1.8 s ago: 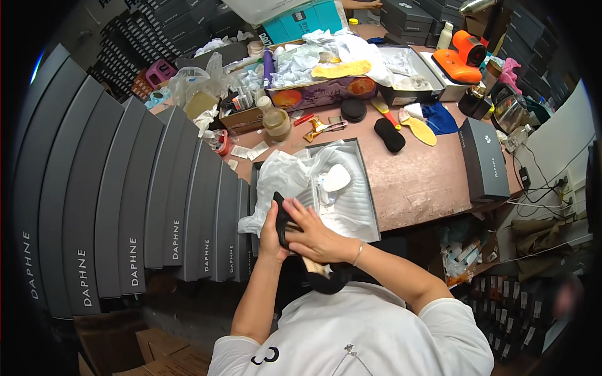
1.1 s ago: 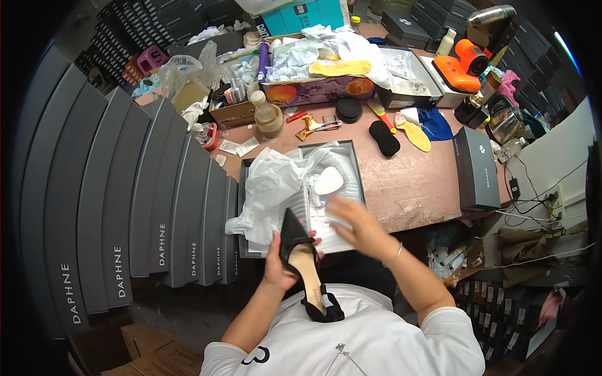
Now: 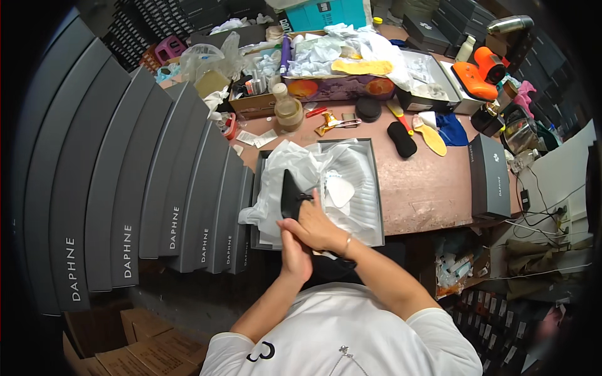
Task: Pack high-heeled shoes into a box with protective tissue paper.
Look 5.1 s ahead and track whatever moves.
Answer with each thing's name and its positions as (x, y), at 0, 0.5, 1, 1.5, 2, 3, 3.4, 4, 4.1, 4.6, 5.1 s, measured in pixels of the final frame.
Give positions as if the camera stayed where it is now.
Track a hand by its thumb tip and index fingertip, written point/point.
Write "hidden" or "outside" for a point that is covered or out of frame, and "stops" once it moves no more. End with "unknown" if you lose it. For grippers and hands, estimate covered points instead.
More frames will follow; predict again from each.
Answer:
black pointed high-heeled shoe: (297, 211) (310, 230) (299, 222) (305, 221) (298, 232) (295, 227) (304, 236) (295, 218) (300, 222) (299, 182) (299, 182)
ribbed white protective sheet: (356, 199) (356, 199) (356, 199) (356, 199) (356, 199) (356, 199) (356, 199) (351, 197) (350, 197) (348, 196) (375, 174)
white toe insert: (340, 192) (340, 192) (340, 192) (317, 206) (294, 220) (292, 213) hidden hidden hidden hidden hidden
crumpled paper wad: hidden hidden hidden hidden (338, 199) (337, 195) (302, 224) (301, 219) (307, 226) (295, 183) (295, 183)
left hand: (277, 221)/(303, 212) (285, 227)/(313, 223) (275, 213)/(312, 215) (289, 226)/(313, 221) (290, 223)/(313, 226) (285, 219)/(310, 223) (296, 227)/(319, 234) (288, 217)/(317, 218) (294, 219)/(317, 220) (343, 220)/(331, 198) (389, 232)/(390, 214)
right hand: (288, 230)/(290, 224) (301, 257)/(309, 246) (337, 206)/(342, 193) (302, 239)/(305, 229) (342, 213)/(336, 195) (335, 209)/(338, 204) (308, 231)/(310, 209) (325, 236)/(331, 191) (345, 232)/(347, 203) (372, 195)/(372, 190) (390, 221)/(385, 205)

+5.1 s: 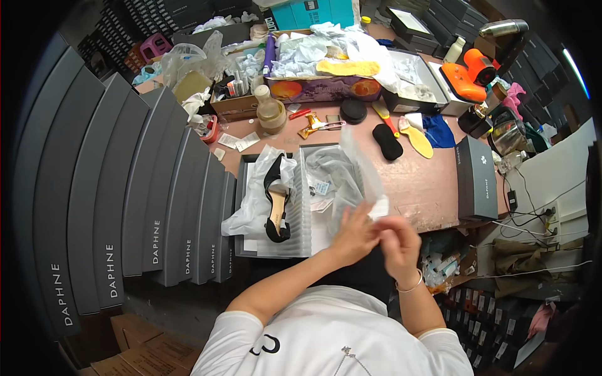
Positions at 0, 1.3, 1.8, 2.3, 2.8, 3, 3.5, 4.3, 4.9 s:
black pointed high-heeled shoe: hidden (284, 193) (315, 176) (352, 198) (331, 207) (312, 233) (306, 233) (291, 223) (296, 219)
white tissue shoe bag: (329, 174) (277, 180) (316, 170) (286, 95) (339, 177) stops
ribbed white protective sheet: (362, 179) (377, 171) stops
crumpled paper wad: hidden hidden hidden hidden (354, 210) (321, 220) (299, 213) (287, 204) (294, 201)
left hand: (376, 238)/(377, 220) (291, 206)/(294, 193) (262, 148)/(275, 139) (172, 49)/(192, 31) (286, 182)/(321, 199) (298, 226)/(321, 235) (276, 223)/(308, 218) (260, 220)/(295, 210) (265, 210)/(302, 213)
right hand: (378, 229)/(372, 213) (319, 253)/(316, 218) (339, 254)/(346, 204) (369, 218)/(372, 187) (376, 218)/(368, 201) (359, 209)/(342, 191) (310, 233)/(297, 217) (301, 233)/(279, 219) (304, 216)/(303, 202)

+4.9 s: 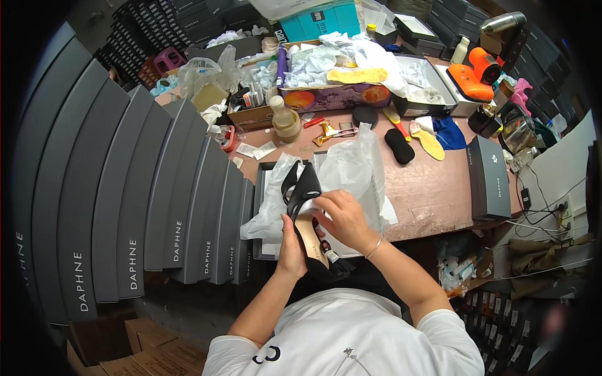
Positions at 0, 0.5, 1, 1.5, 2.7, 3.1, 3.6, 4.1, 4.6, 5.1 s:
black pointed high-heeled shoe: (309, 222) (317, 231) (308, 223) (305, 234) (300, 248) (280, 262) (309, 265) (309, 285) (319, 280) (314, 282)
white toe insert: hidden hidden (306, 211) (302, 217) (351, 199) stops
crumpled paper wad: (309, 206) (315, 220) (323, 222) (339, 189) stops
left hand: (280, 214)/(316, 216) (288, 219)/(316, 222) (281, 215)/(310, 213) (279, 225)/(308, 223) (276, 209)/(283, 203) (259, 227)/(256, 210) (292, 227)/(290, 214) (278, 227)/(280, 213) (295, 230)/(296, 216) (296, 235)/(290, 217)
right hand: (317, 219)/(316, 205) (329, 232)/(328, 227) (324, 222)/(323, 209) (309, 230)/(313, 227) (278, 263)/(284, 240) (260, 275)/(260, 244) (287, 279)/(289, 243) (292, 297)/(306, 282) (313, 271)/(317, 263) (297, 259)/(293, 243)

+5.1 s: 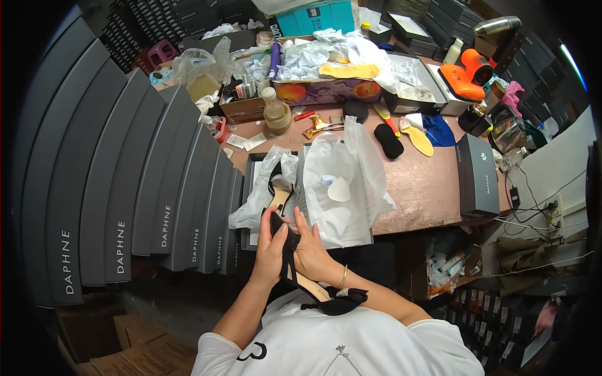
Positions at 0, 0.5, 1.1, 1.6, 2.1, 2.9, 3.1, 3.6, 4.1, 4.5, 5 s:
black pointed high-heeled shoe: (301, 273) (302, 272) (302, 277) (295, 227) (294, 222) (292, 216) (277, 215) (301, 239) (287, 228) (291, 222) (304, 224)
white toe insert: (339, 190) (339, 190) (339, 190) (336, 185) (340, 186) (297, 222) (284, 233) (295, 223) (286, 211) (291, 204) hidden
translucent foam toe pad: (337, 220) (337, 220) (337, 220) (337, 220) (337, 220) (337, 220) (337, 220) hidden hidden hidden (298, 211)
left hand: (283, 224)/(278, 206) (282, 228)/(280, 209) (273, 248)/(302, 240) (284, 227)/(305, 230) (271, 218)/(301, 219) (287, 232)/(290, 218) (275, 233)/(279, 221) (286, 239)/(303, 233) (276, 229)/(301, 227) (275, 220)/(302, 220) (280, 219)/(310, 219)
right hand: (284, 249)/(281, 234) (288, 264)/(288, 244) (298, 285)/(292, 274) (340, 192)/(341, 179) (340, 188)/(337, 182) (302, 236)/(297, 214) (299, 253)/(295, 243) (300, 234)/(304, 228) (346, 226)/(343, 224) (346, 229)/(345, 226) (314, 219)/(309, 210)

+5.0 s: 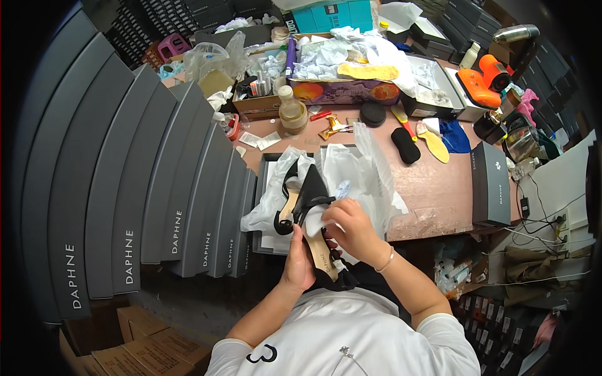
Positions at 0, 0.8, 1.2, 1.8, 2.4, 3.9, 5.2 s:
black pointed high-heeled shoe: (289, 198) (289, 198) (289, 198) (289, 198) (292, 197) (301, 235) (299, 206)
black pointed high-heeled shoe: (320, 230) (306, 228) (319, 237) (314, 224) (355, 212) (337, 228) (347, 215)
translucent foam toe pad: (315, 219) (302, 213) (314, 219) hidden hidden hidden hidden
crumpled paper wad: (343, 189) (333, 215) (316, 224) (334, 211) (351, 198) hidden hidden
left hand: (296, 225)/(326, 225) (284, 226)/(311, 226) (305, 235)/(329, 238) (285, 238)/(315, 213) (276, 212)/(286, 196) (303, 231)/(317, 222) (324, 248)/(328, 236)
right hand: (330, 227)/(326, 217) (337, 225)/(337, 208) (319, 230)/(323, 194) (339, 235)/(353, 193) (360, 227)/(347, 215) (338, 230)/(319, 229) (359, 211)/(334, 221)

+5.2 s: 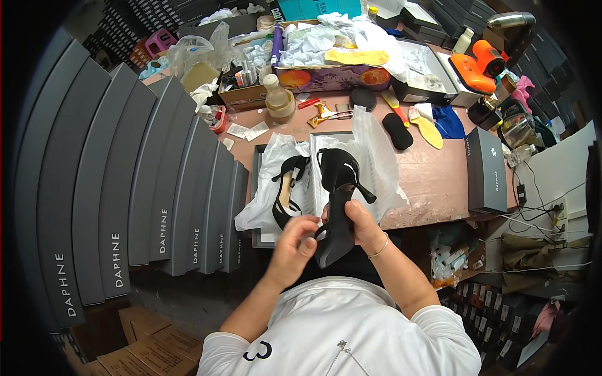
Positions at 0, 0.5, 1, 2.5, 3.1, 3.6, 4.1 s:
black pointed high-heeled shoe: (338, 205) (337, 208) (330, 201) (414, 182) (412, 208) (357, 204) (360, 208)
white tissue shoe bag: (339, 150) (339, 150) (339, 150) (351, 88) (326, 83) (316, 154) (337, 154)
left hand: (314, 240)/(319, 227) (337, 267)/(334, 235) (270, 235)/(286, 230) (321, 122)/(318, 119) (324, 133)/(345, 112) (268, 195)/(267, 172) (323, 161)/(322, 150)
right hand: (350, 201)/(324, 212) (351, 206)/(327, 219) (322, 233)/(310, 219) (448, 219)/(427, 202) (452, 261)/(426, 237) (378, 207)/(357, 194) (411, 227)/(379, 221)

